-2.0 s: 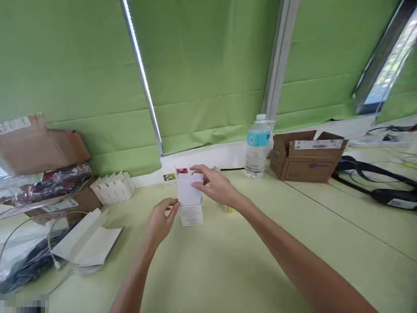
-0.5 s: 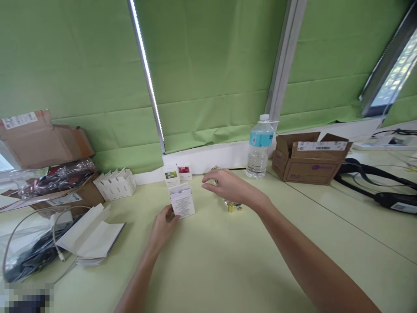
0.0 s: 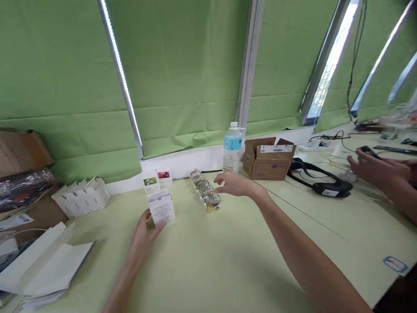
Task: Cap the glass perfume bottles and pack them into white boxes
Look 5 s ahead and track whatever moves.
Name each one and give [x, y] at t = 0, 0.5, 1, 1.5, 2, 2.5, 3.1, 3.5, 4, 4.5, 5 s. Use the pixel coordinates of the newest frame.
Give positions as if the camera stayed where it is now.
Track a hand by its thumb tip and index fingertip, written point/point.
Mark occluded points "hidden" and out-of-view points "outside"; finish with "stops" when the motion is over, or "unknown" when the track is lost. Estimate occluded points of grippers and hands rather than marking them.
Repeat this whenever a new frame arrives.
glass perfume bottle: [212, 200] [213, 199] [208, 206] [182, 224] [177, 228] [177, 229] [176, 229] [175, 231] [174, 232] [172, 233] [170, 233]
small gold spray nozzle: [217, 208] [217, 208] [217, 208] hidden hidden hidden [186, 210] [172, 221] stops
left hand: [162, 222]/[153, 210] [170, 229]/[170, 230] [182, 242]/[183, 248] [177, 239]/[171, 226] [176, 235]/[171, 227] stops
right hand: [217, 191]/[215, 184] [218, 204]/[214, 196] [214, 211]/[218, 206] [188, 229]/[191, 226] [198, 207]/[192, 206] [223, 218]/[219, 212] [188, 211]/[186, 211] [176, 219]/[171, 221] [178, 222]/[177, 228] [177, 227]/[179, 228] [177, 227]/[179, 229]

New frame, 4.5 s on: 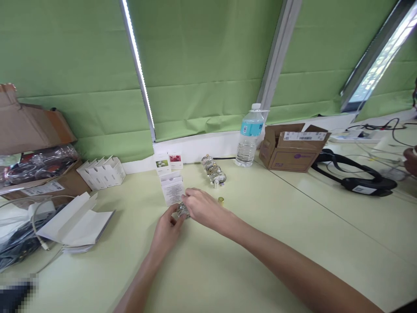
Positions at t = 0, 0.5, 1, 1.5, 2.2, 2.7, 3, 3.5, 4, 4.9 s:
white perfume box: [173, 190] [173, 190] [173, 190] [173, 190] [173, 190] [173, 190] [173, 190] [173, 190] [173, 188] [185, 196]
glass perfume bottle: [182, 211] [180, 212] [186, 209] [186, 208] [185, 210] [185, 211] [185, 212] [185, 209] [187, 208] [182, 180]
gold perfume cap: [221, 201] [221, 201] [221, 201] [206, 195] [183, 198] [184, 199] [184, 200] [185, 201] [187, 199] [197, 170]
left hand: [185, 216]/[183, 208] [184, 216]/[183, 209] [185, 216]/[182, 207] [185, 216]/[182, 207] [184, 216]/[181, 207] [184, 216]/[182, 207] [184, 216]/[183, 208] [185, 215]/[183, 207] [169, 189]/[166, 180] [181, 191]/[184, 183]
right hand: [187, 207]/[188, 208] [187, 207]/[188, 209] [206, 192]/[208, 195] [210, 195]/[209, 199] [184, 200]/[182, 199] [184, 201]/[190, 208] [184, 203]/[195, 212] [190, 212]/[188, 204] [189, 214]/[191, 209] [188, 181]/[188, 176]

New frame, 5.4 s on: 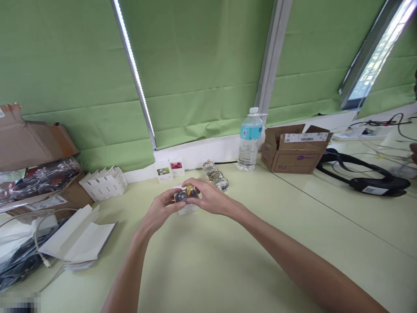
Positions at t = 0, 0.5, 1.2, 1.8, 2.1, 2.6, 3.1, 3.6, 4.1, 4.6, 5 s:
left hand: [184, 204]/[183, 189] [186, 207]/[184, 187] [186, 204]/[183, 186] [185, 204]/[182, 186] [185, 204]/[181, 186] [184, 202]/[177, 185] [183, 199]/[180, 194] [179, 194]/[179, 192] stops
right hand: [188, 200]/[185, 190] [187, 200]/[182, 195] [186, 192]/[181, 193] [184, 195]/[181, 200] [184, 197]/[181, 202] [189, 187]/[187, 187] [194, 190]/[192, 189] [194, 188]/[191, 182] [192, 191]/[186, 190] stops

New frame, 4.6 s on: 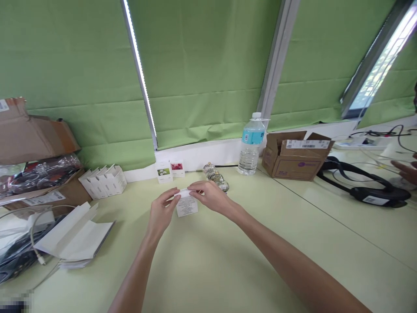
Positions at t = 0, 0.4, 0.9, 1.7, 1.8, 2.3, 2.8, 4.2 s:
white perfume box: [186, 203] [186, 204] [186, 204] [184, 198] [184, 198] [182, 202] [182, 201] [179, 170]
left hand: [179, 197]/[180, 192] [179, 197]/[180, 192] [179, 199]/[181, 192] [179, 199]/[175, 189] [182, 205]/[172, 187] [179, 206]/[173, 199] [179, 208]/[173, 202] [172, 202]/[174, 207]
right hand: [192, 193]/[187, 193] [192, 192]/[187, 194] [192, 194]/[189, 195] [184, 218]/[186, 202] [185, 213]/[187, 201] [189, 210]/[188, 199] [189, 207]/[188, 200] [184, 177]/[184, 175]

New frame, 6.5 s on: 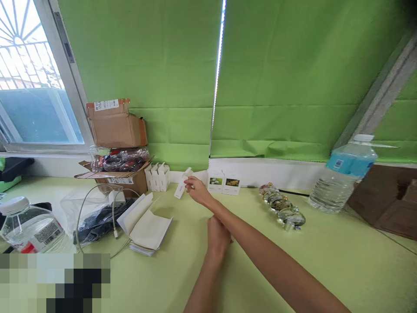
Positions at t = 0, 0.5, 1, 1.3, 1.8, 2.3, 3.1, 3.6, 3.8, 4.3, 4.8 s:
white perfume box: [182, 184] [227, 203] [239, 208] stops
white cardboard insert: [145, 223] [145, 223] [145, 223] [145, 223] [145, 223] [155, 222] [175, 213] [225, 226] [227, 226] [222, 232] [233, 245]
left hand: [232, 221]/[231, 225] [233, 217]/[218, 203] [239, 222]/[232, 213] [237, 224]/[228, 211] [206, 222]/[203, 216] [157, 213]/[151, 200] [167, 208]/[164, 204] [222, 239]/[219, 229] [235, 253]/[232, 234] [230, 238]/[219, 225] [239, 250]/[231, 242]
right hand: [189, 186]/[182, 184] [238, 215]/[228, 201] [248, 231]/[255, 250] [238, 248]/[245, 265] [239, 247]/[247, 265] [236, 248]/[248, 265] [237, 248]/[246, 265] [246, 243]/[233, 238] [249, 242]/[235, 236] [247, 244]/[234, 243] [253, 250]/[245, 238]

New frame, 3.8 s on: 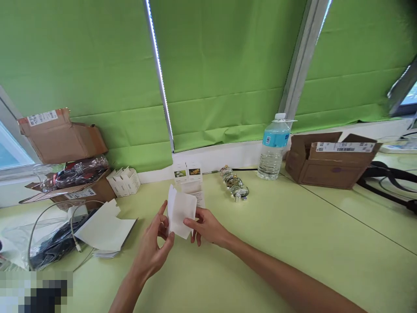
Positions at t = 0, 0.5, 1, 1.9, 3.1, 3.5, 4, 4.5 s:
white perfume box: [194, 190] [194, 190] [194, 190] [196, 204] [201, 208] [202, 208] stops
white cardboard insert: [182, 212] [180, 218] [188, 227] [210, 181] [204, 185] stops
left hand: [174, 233]/[175, 218] [174, 222]/[171, 213] [181, 230]/[181, 225] [196, 196]/[192, 185] [195, 197]/[189, 191] [193, 198]/[192, 192] [195, 200]/[195, 197] [195, 202]/[197, 197]
right hand: [185, 221]/[182, 219] [187, 223]/[184, 224] [191, 227]/[190, 219] [218, 176]/[216, 176] [216, 181]/[215, 187] [215, 180]/[213, 180] [216, 177]/[210, 175] [218, 177]/[208, 176]

